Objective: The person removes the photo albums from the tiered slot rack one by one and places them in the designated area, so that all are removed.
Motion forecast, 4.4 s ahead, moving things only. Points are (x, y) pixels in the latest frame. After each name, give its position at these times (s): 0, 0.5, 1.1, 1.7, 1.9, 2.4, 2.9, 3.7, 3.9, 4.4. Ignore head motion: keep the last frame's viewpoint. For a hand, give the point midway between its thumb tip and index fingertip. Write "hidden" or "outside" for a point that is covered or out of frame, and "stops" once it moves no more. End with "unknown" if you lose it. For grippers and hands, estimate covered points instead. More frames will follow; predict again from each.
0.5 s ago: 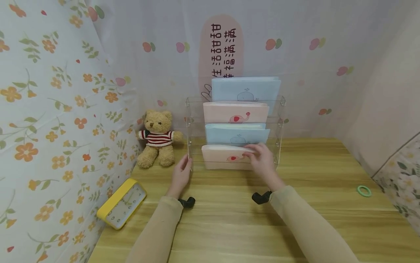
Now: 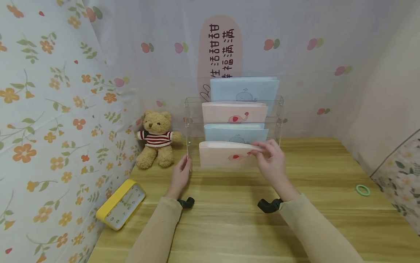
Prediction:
pink elephant photo album: (231, 155) (233, 188) (235, 194) (236, 201) stops
right hand: (253, 149) (252, 173) (252, 180) (250, 186) (250, 187) (250, 188) (250, 188) (263, 159) (268, 138) (257, 130)

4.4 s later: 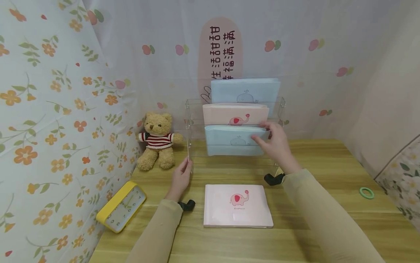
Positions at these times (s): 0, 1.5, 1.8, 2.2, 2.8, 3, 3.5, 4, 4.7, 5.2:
blue whale photo album: (236, 140) (234, 149) (235, 162) (237, 170) (237, 169) (236, 172) (238, 194) (240, 195) stops
right hand: (258, 131) (254, 140) (252, 154) (251, 162) (250, 162) (250, 164) (248, 175) (250, 178) stops

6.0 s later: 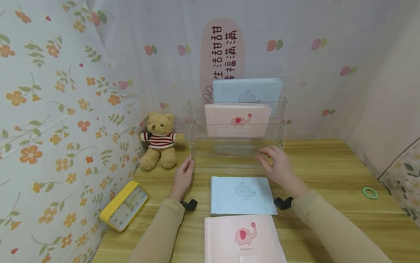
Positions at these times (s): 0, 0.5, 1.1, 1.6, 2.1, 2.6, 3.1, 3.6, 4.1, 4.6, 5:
pink elephant photo album: (238, 121) (238, 121) (237, 120) (237, 121) (236, 120) (248, 114) (289, 145) (328, 152) (317, 156) (308, 159) (307, 159)
right hand: (261, 156) (270, 114) (255, 108) (251, 109) (251, 109) (272, 107) (316, 142) (365, 153) (346, 153) (329, 154) (327, 156)

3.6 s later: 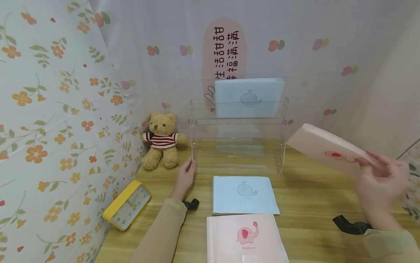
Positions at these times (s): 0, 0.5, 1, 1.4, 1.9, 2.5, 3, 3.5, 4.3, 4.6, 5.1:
pink elephant photo album: (330, 152) (319, 155) (309, 158) (308, 159) (309, 157) (304, 162) stops
right hand: (367, 153) (347, 152) (330, 154) (329, 156) (332, 152) (326, 161) (321, 165) (321, 166) (321, 143) (302, 102) (273, 77)

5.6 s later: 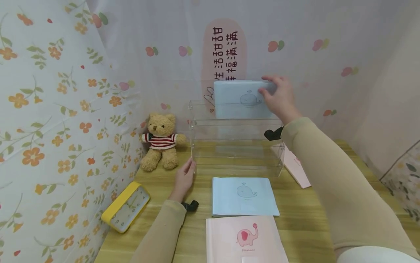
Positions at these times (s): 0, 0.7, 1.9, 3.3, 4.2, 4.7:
blue whale photo album: (247, 99) (247, 97) (298, 150) (319, 206) (316, 213) (315, 212)
right hand: (263, 83) (265, 82) (323, 141) (333, 187) (325, 196) (324, 196)

